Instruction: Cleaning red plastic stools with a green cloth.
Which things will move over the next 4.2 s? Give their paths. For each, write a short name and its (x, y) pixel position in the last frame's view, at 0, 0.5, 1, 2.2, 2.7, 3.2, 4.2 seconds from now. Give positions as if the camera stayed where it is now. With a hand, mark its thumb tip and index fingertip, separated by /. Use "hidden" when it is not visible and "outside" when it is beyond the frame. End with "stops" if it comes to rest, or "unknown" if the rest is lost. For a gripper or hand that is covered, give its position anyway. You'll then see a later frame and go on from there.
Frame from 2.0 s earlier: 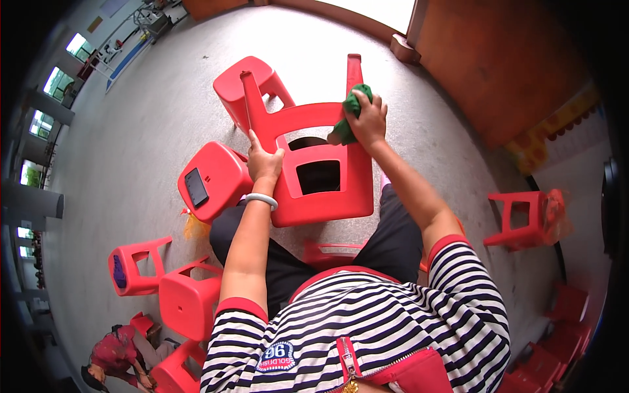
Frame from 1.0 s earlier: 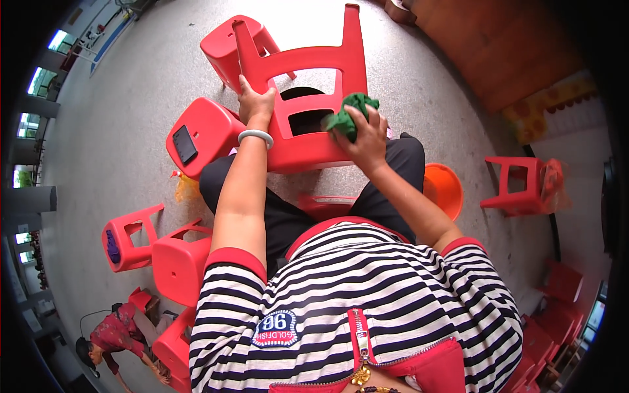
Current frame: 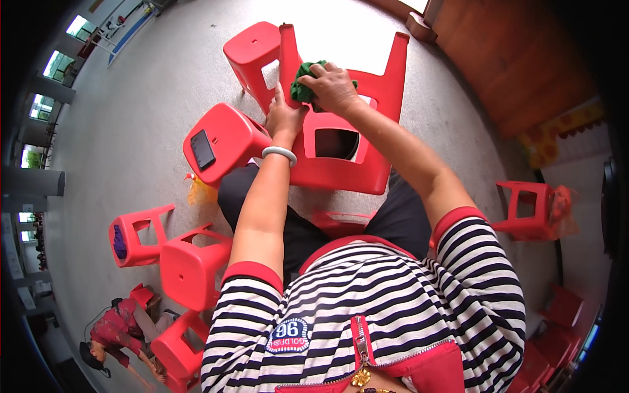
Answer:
red plastic stool: (339, 122) (335, 122) (329, 122) (326, 121) (323, 118) (333, 118) (340, 117)
green cloth: (307, 83) (372, 80) (336, 86) (364, 176) (372, 82) (380, 73) (293, 49)
left hand: (309, 107)/(276, 86) (300, 105)/(271, 83) (293, 111)/(265, 86) (299, 106)/(271, 83) (288, 110)/(262, 84) (301, 108)/(270, 87) (316, 115)/(282, 88)
right hand: (313, 96)/(302, 82) (377, 84)/(376, 71) (335, 82)/(330, 68) (362, 186)/(380, 164) (368, 68)/(384, 56) (378, 67)/(386, 57) (282, 40)/(282, 30)

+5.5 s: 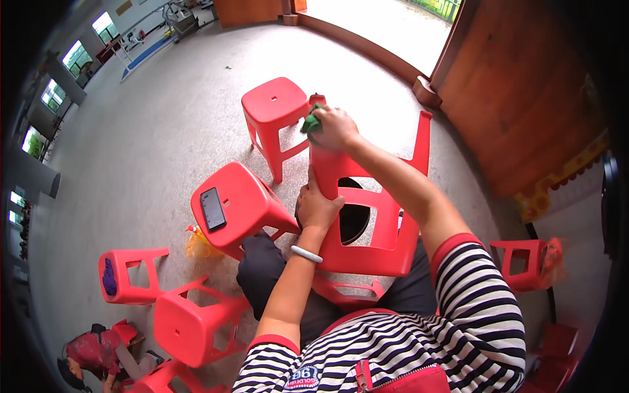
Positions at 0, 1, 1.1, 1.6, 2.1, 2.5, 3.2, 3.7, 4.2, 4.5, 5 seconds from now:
red plastic stool: (366, 198) (358, 198) (360, 198) (360, 198) (348, 201) (342, 194) (362, 205) (364, 188) (355, 199) (346, 197) (350, 196)
green cloth: (312, 121) (305, 134) (307, 129) (305, 142) (388, 136) (400, 179) (397, 243) (387, 244) (419, 240) (437, 220) (398, 160)
left hand: (334, 200)/(303, 167) (332, 202)/(302, 167) (334, 202)/(304, 167) (333, 198)/(305, 163) (325, 188)/(294, 158) (312, 178)/(291, 148) (332, 177)/(313, 145) (351, 182)/(357, 191) (307, 187)/(321, 190) (299, 200)/(313, 198) (300, 203)/(314, 201)
right hand: (312, 135)/(312, 119) (309, 146)/(312, 127) (309, 140)/(312, 121) (314, 149)/(311, 130) (404, 130)/(403, 120) (387, 201)/(403, 184) (392, 232)/(400, 226) (379, 250)/(395, 233) (420, 240)/(433, 224) (448, 206)/(450, 193) (349, 152)/(357, 136)

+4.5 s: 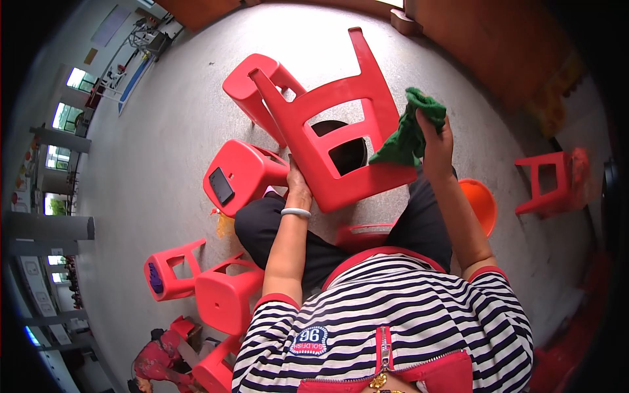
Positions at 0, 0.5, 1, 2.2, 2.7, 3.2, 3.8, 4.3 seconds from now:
red plastic stool: (334, 136) (340, 135) (345, 137) (353, 128) (363, 129) (339, 128) (333, 127) (326, 132)
green cloth: (411, 130) (366, 85) (323, 97) (370, 65) (406, 163) (399, 106) (393, 104) (386, 137)
left hand: (288, 150)/(304, 146) (294, 154)/(308, 149) (292, 157)/(307, 154) (300, 145)/(315, 147) (309, 132)/(320, 138) (287, 109)/(299, 113) (348, 163)/(297, 152) (293, 136)/(265, 144)
right hand: (417, 112)/(418, 98) (316, 93)/(319, 77) (279, 113)/(274, 106) (378, 78)/(370, 64) (407, 180)/(395, 163) (393, 96)/(384, 73) (385, 99)/(385, 80) (371, 125)/(369, 103)

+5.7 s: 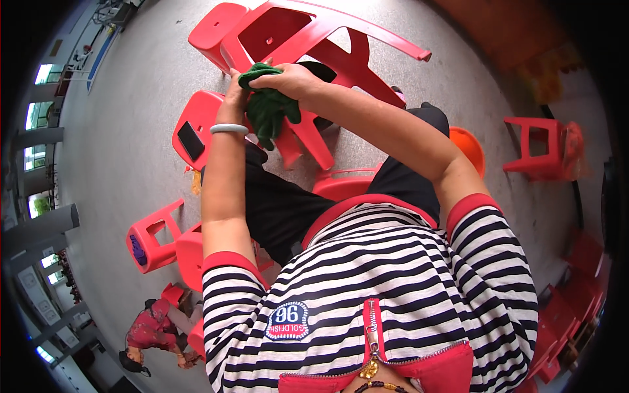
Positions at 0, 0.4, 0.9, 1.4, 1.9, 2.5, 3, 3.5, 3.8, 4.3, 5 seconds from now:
red plastic stool: (310, 64) (297, 70) (293, 71) (293, 73) (292, 72) (286, 72) (290, 71) (285, 69) (289, 68) (292, 63) (287, 63)
green cloth: (267, 103) (301, 100) (328, 109) (278, 104) (269, 112) (265, 109) (266, 105) (299, 92) (331, 82) (289, 116) (278, 113)
left hand: (237, 60)/(271, 64) (254, 66)/(236, 68) (242, 73)/(242, 76) (231, 71)/(241, 73) (223, 72)/(237, 75) (226, 67)/(247, 70) (221, 70)/(233, 71) (262, 91)/(248, 64) (266, 86)/(255, 60) (267, 82)/(255, 58) (264, 87)/(254, 62)
right hand: (252, 84)/(257, 87) (323, 67)/(306, 67) (333, 87)/(323, 92) (273, 79)/(268, 80) (254, 112)/(258, 104) (259, 111)/(259, 101) (269, 119)/(267, 107) (316, 97)/(310, 93) (336, 89)/(328, 82) (292, 133)/(284, 122) (278, 120)/(270, 100)

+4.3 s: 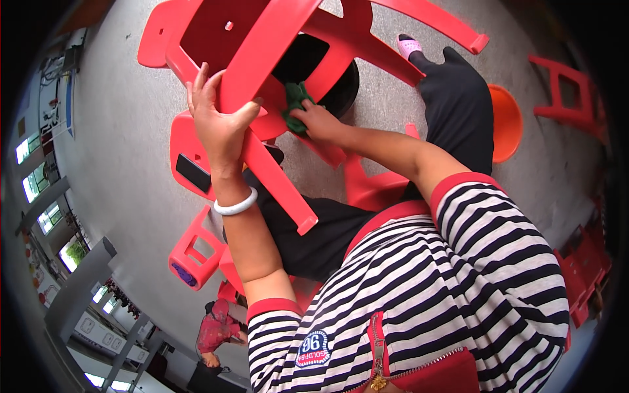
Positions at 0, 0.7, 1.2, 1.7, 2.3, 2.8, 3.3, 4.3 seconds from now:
red plastic stool: (282, 63) (276, 65) (264, 62) (284, 52) (271, 66) (267, 70) (271, 66) (243, 76)
green cloth: (296, 106) (284, 119) hidden hidden (340, 148) (308, 124) (362, 94) (310, 40)
left hand: (257, 101)/(227, 73) (257, 109)/(228, 79) (255, 114)/(231, 82) (256, 100)/(229, 71) (246, 97)/(216, 78) (245, 98)/(215, 78) (239, 102)/(211, 79) (232, 107)/(208, 85)
right hand: (305, 125)/(292, 115) (287, 127)/(268, 104) (289, 109)/(271, 96) (260, 95)/(254, 83) (353, 159)/(336, 151) (317, 136)/(307, 128) (376, 95)/(359, 83) (289, 16)/(274, 8)

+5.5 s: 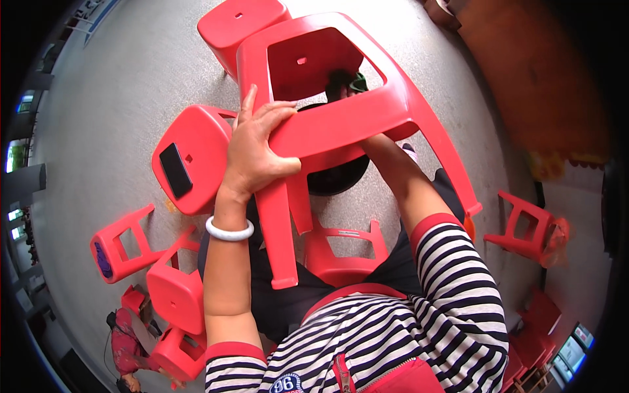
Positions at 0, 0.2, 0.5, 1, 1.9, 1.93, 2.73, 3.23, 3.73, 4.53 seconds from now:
red plastic stool: (329, 120) (318, 120) (332, 124) (331, 125) (337, 118) (333, 120) (351, 96) (328, 119) (322, 131) (321, 129)
green cloth: (344, 85) (331, 83) (358, 133) (368, 144) (324, 143) (314, 146) (370, 95) (361, 115) (345, 142) (332, 142)
left hand: (292, 155)/(292, 115) (289, 162)/(285, 122) (296, 147)/(291, 113) (290, 143)/(287, 105) (262, 102)/(264, 90) (258, 102)/(269, 94) (326, 139)/(296, 100) (322, 133)/(298, 108) (305, 135)/(284, 122) (301, 145)/(279, 131)
right hand: (341, 99)/(343, 90) (331, 97)/(330, 79) (362, 137)/(359, 122) (380, 146)/(374, 134) (330, 153)/(324, 129) (318, 157)/(313, 132) (356, 68)/(362, 62) (363, 68)/(362, 67) (355, 115)/(361, 115) (338, 138)/(336, 134)

